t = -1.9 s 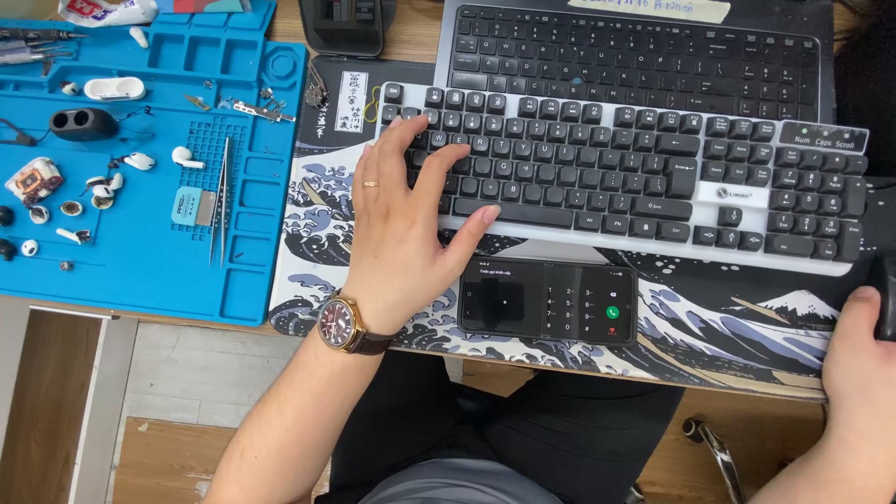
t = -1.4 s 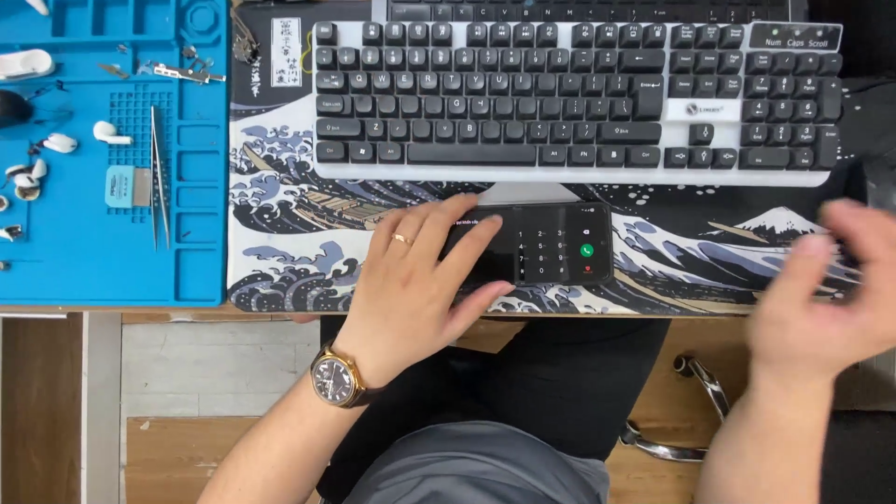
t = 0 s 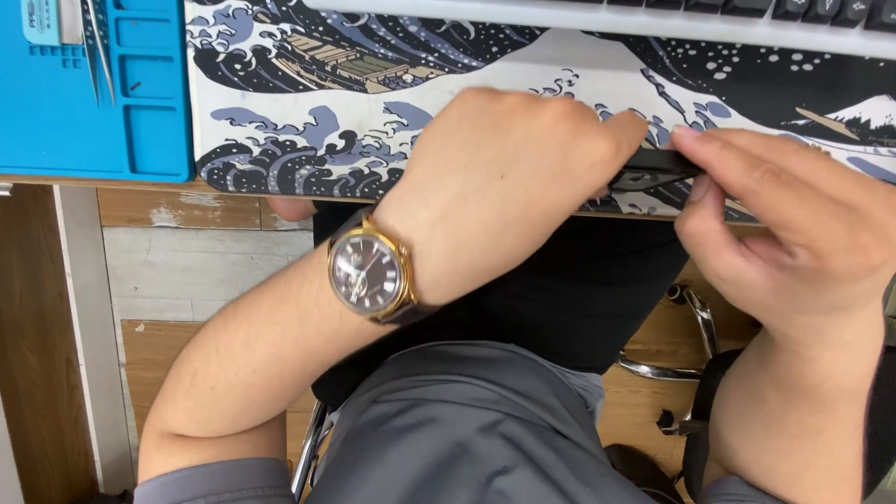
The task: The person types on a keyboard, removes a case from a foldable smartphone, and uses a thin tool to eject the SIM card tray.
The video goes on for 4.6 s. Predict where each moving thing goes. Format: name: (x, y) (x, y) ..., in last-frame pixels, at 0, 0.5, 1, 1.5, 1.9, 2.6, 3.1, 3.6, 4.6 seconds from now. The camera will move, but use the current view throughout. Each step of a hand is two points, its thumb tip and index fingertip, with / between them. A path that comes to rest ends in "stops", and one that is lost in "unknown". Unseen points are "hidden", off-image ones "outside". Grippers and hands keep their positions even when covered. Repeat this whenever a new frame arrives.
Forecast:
purple foldable smartphone: (637, 176) (618, 188) (612, 235) (516, 284) (495, 291) (493, 338) (472, 386) (479, 391) (467, 310)
black phone case: (647, 160) (632, 163) (626, 209) (522, 226) (503, 240) (493, 326) (478, 379) (493, 375) (482, 226)
left hand: (580, 160)/(585, 156) (575, 191)/(565, 158) (571, 237)/(541, 213) (512, 300)/(503, 279) (496, 305)/(490, 282) (490, 361)/(485, 332) (470, 391)/(464, 376) (481, 399)/(470, 379) (428, 358)/(423, 327)
right hand: (718, 157)/(685, 132) (705, 173)/(659, 147) (701, 220)/(662, 176) (611, 277)/(579, 246) (583, 287)/(552, 255) (559, 333)/(511, 296) (540, 377)/(499, 350) (517, 366)/(488, 361) (506, 380)/(505, 362)

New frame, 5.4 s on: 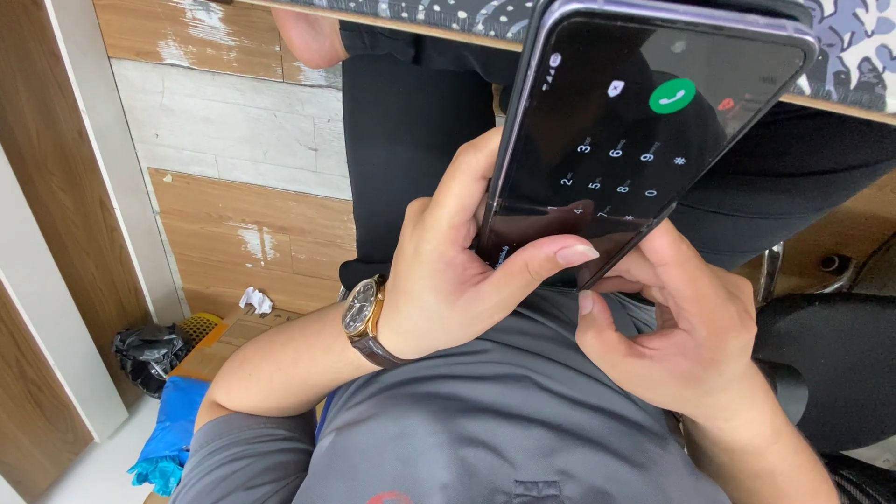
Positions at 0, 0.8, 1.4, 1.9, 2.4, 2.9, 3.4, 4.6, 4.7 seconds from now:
purple foldable smartphone: (609, 168) (557, 162) (562, 121) (574, 129) (517, 109) (497, 59) outside outside outside
black phone case: (524, 77) (700, 107) (687, 63) (689, 117) (680, 99) (804, 23) hidden hidden hidden
left hand: (580, 249)/(535, 128) (597, 238)/(530, 109) (683, 276)/outside (657, 279)/outside (521, 262)/(540, 204) (453, 202)/(562, 93) outside unknown
right hand: (601, 291)/(614, 210) (694, 247)/(718, 192) (708, 253)/(698, 201) (672, 235)/(681, 246) (704, 252)/(713, 250) (845, 152)/(893, 119) outside unknown

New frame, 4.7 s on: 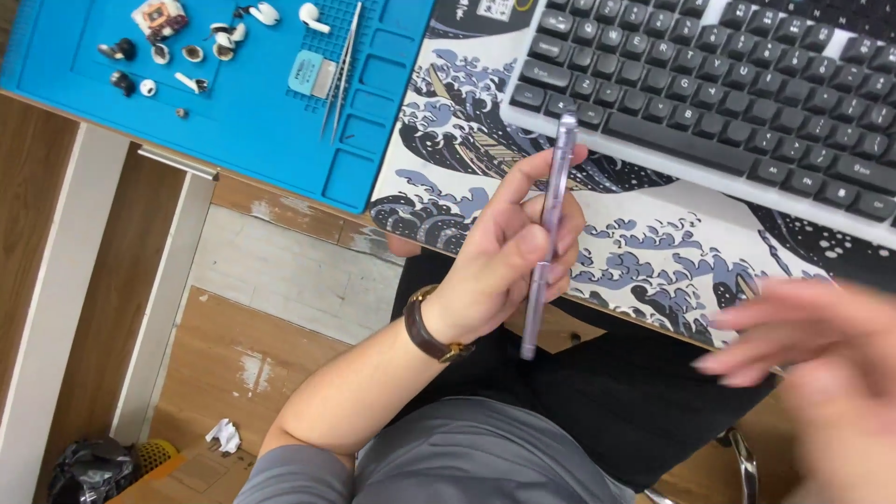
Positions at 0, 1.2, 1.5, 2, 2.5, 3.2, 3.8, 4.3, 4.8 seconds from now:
purple foldable smartphone: (549, 235) (317, 276) (149, 285) (161, 330) (187, 326) (195, 316) (233, 293) (194, 275) (191, 272)
SIM ejector pin on yellow band: hidden hidden hidden (220, 236) (243, 283) (254, 282) (274, 273) (262, 282) (271, 277)
left hand: (541, 241)/(577, 155) (264, 314)/(268, 290) (142, 341)/(126, 327) (148, 361)/(117, 365) (185, 346)/(163, 339) (197, 333)/(157, 314) (189, 289)/(202, 273) (202, 276)/(198, 258) (207, 268)/(199, 250)
right hand: (802, 361)/(762, 285) (391, 321)/(379, 315) (240, 231)/(261, 189) (218, 243)/(218, 227) (245, 272)/(241, 274) (257, 267)/(254, 271) (270, 265)/(278, 266) (258, 275)/(271, 278) (269, 276)/(281, 280)

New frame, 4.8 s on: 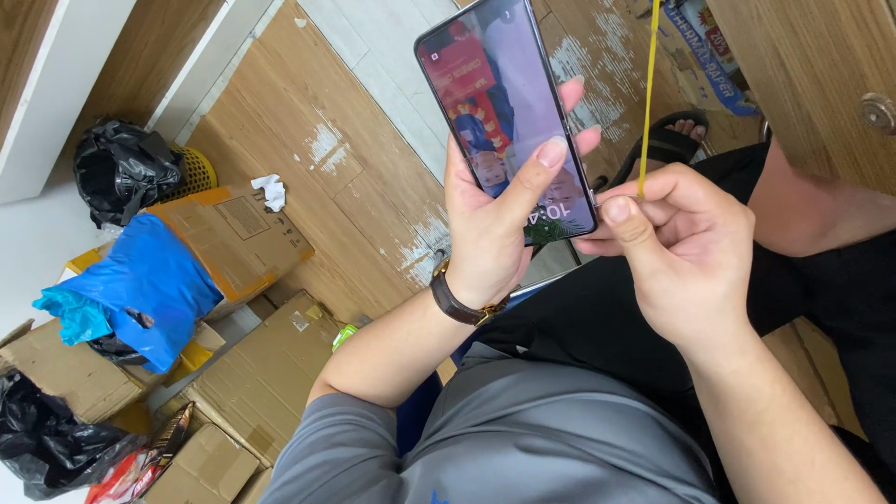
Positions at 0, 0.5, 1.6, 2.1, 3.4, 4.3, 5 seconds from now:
purple foldable smartphone: (507, 123) (490, 115) outside outside outside outside outside
left hand: (556, 148)/(531, 84) (474, 130)/(484, 62) outside outside outside outside outside
right hand: (608, 201)/(609, 210) (586, 151)/(589, 85) outside outside outside outside outside

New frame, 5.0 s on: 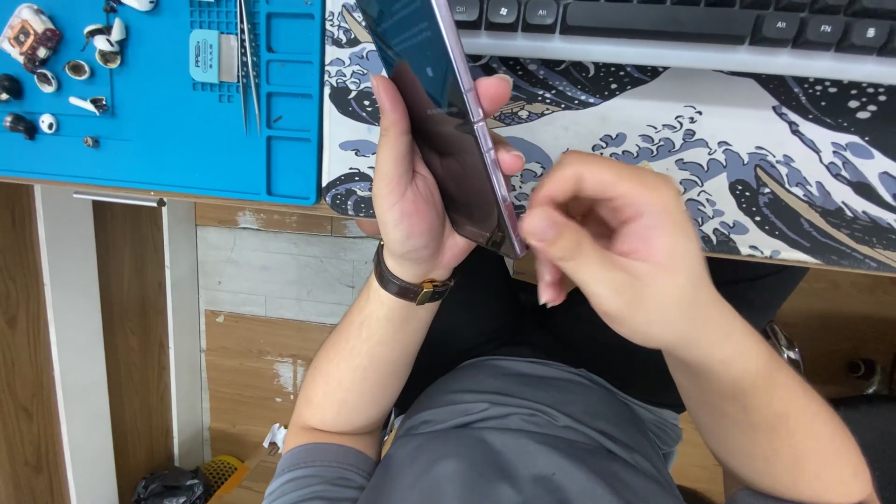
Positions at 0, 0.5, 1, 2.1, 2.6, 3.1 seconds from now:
purple foldable smartphone: (448, 119) (499, 149) (488, 177) (547, 152) stops
left hand: (379, 90)/(489, 82) (429, 161)/(474, 133) (475, 253)/(463, 179) (291, 234)/(329, 229) (239, 216)/(249, 204) (110, 201)/(56, 180)

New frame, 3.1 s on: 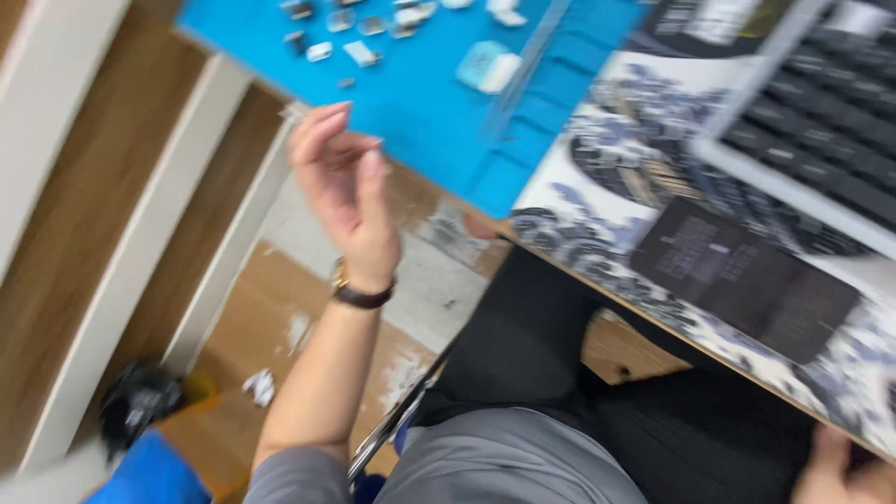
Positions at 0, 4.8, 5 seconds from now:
roll of masking tape: hidden outside (749, 499)
left hand: (367, 156)/(344, 124) outside (646, 453)/(693, 427)
right hand: (835, 412)/(877, 401) outside outside/(845, 471)

